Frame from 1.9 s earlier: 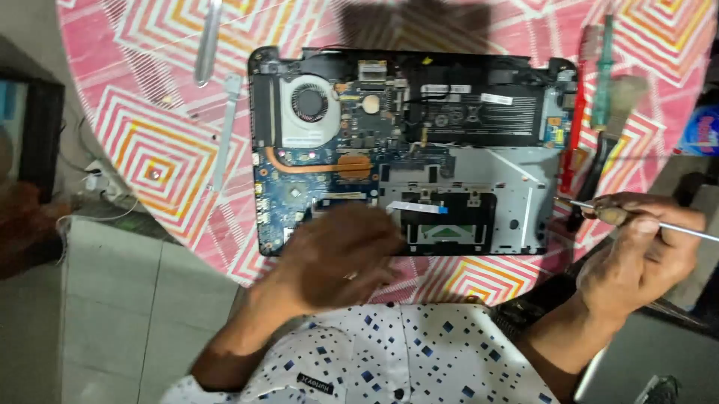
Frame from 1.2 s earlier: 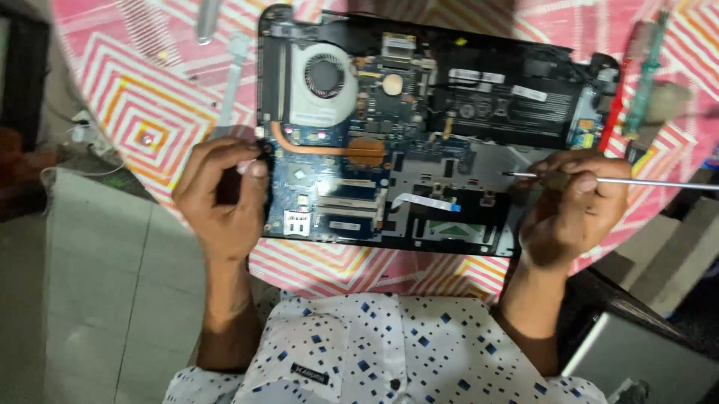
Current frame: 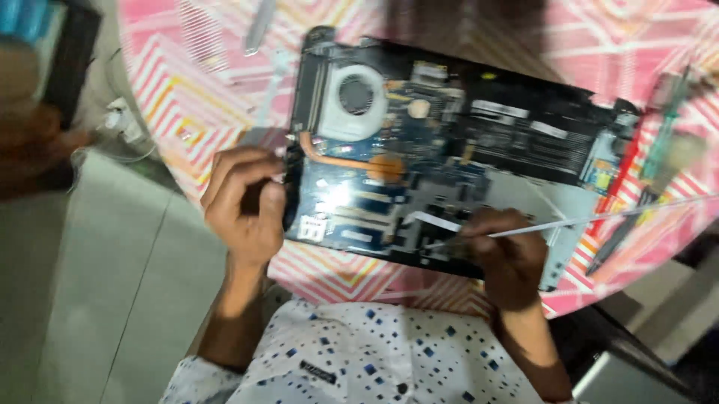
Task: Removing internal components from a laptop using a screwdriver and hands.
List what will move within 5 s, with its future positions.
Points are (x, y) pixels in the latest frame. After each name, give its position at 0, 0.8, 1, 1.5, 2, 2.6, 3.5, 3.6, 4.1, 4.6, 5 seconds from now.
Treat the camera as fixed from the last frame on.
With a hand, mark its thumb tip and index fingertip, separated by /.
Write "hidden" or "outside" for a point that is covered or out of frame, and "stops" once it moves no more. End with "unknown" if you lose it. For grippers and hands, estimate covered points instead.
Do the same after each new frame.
long screwdriver with blue handle: (595, 217) (621, 180) (612, 177) (627, 188) (638, 215) (622, 243) (666, 274) (665, 281) (665, 295) (632, 312) (635, 300)
small brownish metal piece: (457, 244) (478, 274) (474, 274) (465, 270) (461, 255) (454, 252) (502, 243) (501, 246) (510, 243) (486, 243) (501, 237)
left hand: (277, 186)/(283, 168) (463, 268)/(479, 265) (461, 268)/(479, 269) (456, 266)/(461, 260) (451, 255)/(452, 251) (443, 242)/(444, 239) (445, 237)/(445, 232) (446, 242)/(444, 234) (452, 239)/(451, 238) (442, 232)/(441, 232) (375, 193)/(380, 204)
right hand: (475, 239)/(461, 235) (495, 262)/(495, 247) (489, 262)/(490, 254) (479, 261)/(483, 255) (468, 249)/(475, 243) (469, 252)/(466, 243) (524, 251)/(527, 245) (526, 251)/(529, 248) (533, 252)/(536, 248) (506, 255)/(513, 248) (524, 247)/(534, 240)

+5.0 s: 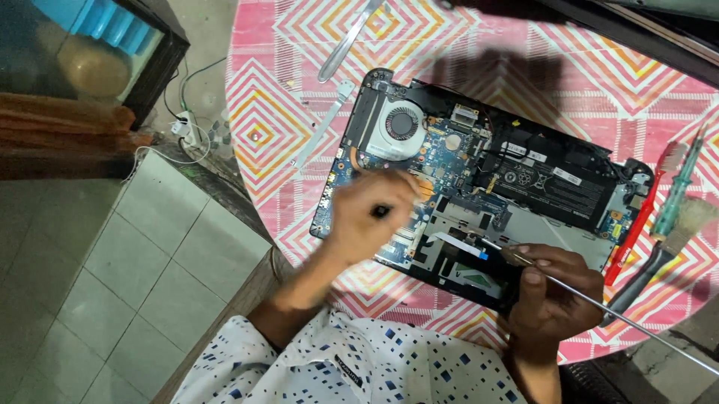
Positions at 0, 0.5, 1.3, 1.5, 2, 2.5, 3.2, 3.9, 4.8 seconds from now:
long screwdriver with blue handle: (635, 325) (624, 320) (615, 307) (618, 308) (620, 312) (636, 325) (626, 313) (607, 306) (661, 326)
small brownish metal piece: (515, 257) (514, 255) (511, 249) (511, 249) (512, 250) (481, 261) (485, 262) (489, 258) (501, 255)
left hand: (407, 199)/(411, 210) (298, 110)/(313, 104) (293, 119)/(301, 118) (306, 153)/(308, 151) (349, 188)/(352, 174) (431, 250)/(434, 245) (439, 248)/(445, 243) (296, 117)/(301, 108) (298, 95)/(299, 101)
right hand: (535, 267)/(545, 264) (531, 263)/(543, 260) (529, 257)/(540, 256) (527, 258)/(539, 258) (531, 258)/(542, 257) (498, 269)/(503, 267) (503, 270)/(508, 265) (507, 266)/(512, 259) (519, 265)/(521, 261)

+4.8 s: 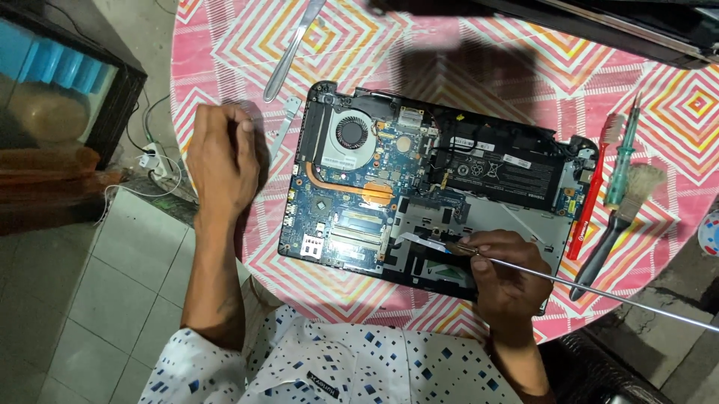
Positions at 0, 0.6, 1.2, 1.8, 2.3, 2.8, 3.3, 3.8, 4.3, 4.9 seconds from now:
long screwdriver with blue handle: (612, 297) (622, 312) (622, 311) (628, 300) (625, 299) (626, 299) (623, 303) (610, 301) (607, 294) (609, 293)
small brownish metal piece: (462, 249) (448, 258) (451, 258) stops
left hand: (239, 120)/(243, 125) (397, 244)/(405, 250) (397, 240)/(405, 249) (401, 242)/(407, 250) (396, 244)/(404, 250) (394, 244)/(404, 253) (393, 244)/(403, 250) (395, 241)/(404, 247) (400, 241)/(406, 246) (402, 242)/(408, 247)
right hand: (479, 256)/(481, 252) (462, 262)/(463, 259) (467, 264)/(467, 259) (472, 260)/(471, 259) (473, 263)/(473, 259) (472, 263)/(474, 260) (471, 265)/(473, 261) (471, 264)/(476, 260) stops

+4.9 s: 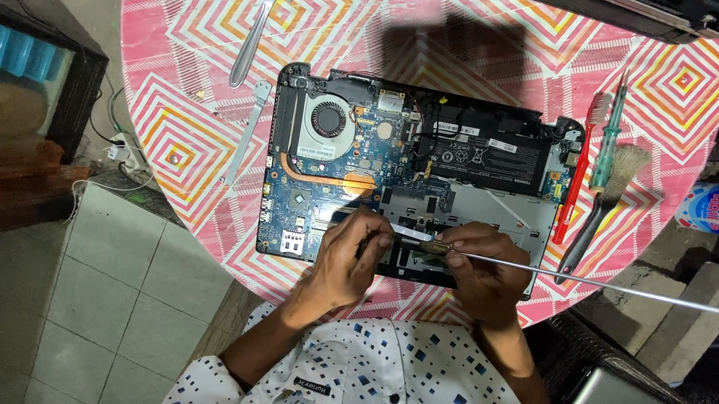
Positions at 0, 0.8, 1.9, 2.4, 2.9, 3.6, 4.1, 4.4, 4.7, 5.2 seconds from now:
long screwdriver with blue handle: (593, 283) (586, 309) (572, 302) (571, 307) (566, 308) (564, 306) (571, 299) (601, 296) (601, 277) outside
small brownish metal piece: (436, 247) (428, 245) (428, 247) (426, 249) (425, 249) (424, 246) (424, 246) (415, 250) hidden hidden
left hand: (384, 234)/(391, 239) (385, 229)/(387, 236) (379, 228)/(383, 236) (377, 228)/(384, 238) (375, 223)/(382, 234) (372, 221)/(380, 234) (377, 225)/(383, 233) (402, 254)/(409, 238) (405, 243)/(406, 216) (340, 102)/(354, 74)
right hand: (454, 250)/(456, 247) (432, 247)/(439, 248) (428, 245)/(437, 247) (434, 250)/(438, 248) (428, 250)/(435, 245) (423, 248)/(428, 249) (430, 245)/(433, 242) (429, 252)/(428, 250) (405, 241)/(404, 232) unknown

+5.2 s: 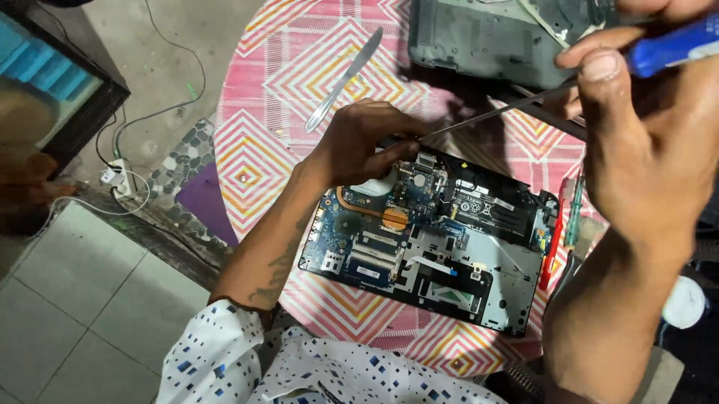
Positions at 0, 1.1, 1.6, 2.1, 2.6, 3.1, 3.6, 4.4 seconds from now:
long screwdriver with blue handle: (567, 85) (462, 37) (462, 44) (461, 50) (461, 56) (464, 52) (459, 47) (449, 52)
left hand: (420, 146)/(430, 130) (383, 137)/(387, 128) (379, 138)/(384, 132) (383, 131)/(390, 128) (385, 136)/(394, 129) (395, 133)/(396, 117) (391, 128)/(396, 113) (391, 126)/(397, 118)
right hand: (602, 51)/(637, 24) outside unknown

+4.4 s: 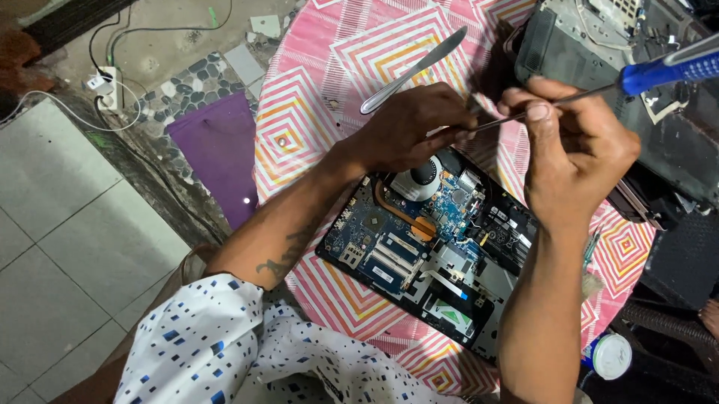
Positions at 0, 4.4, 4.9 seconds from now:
left hand: (469, 139)/(474, 131) (449, 125)/(435, 124) (438, 116)/(429, 123)

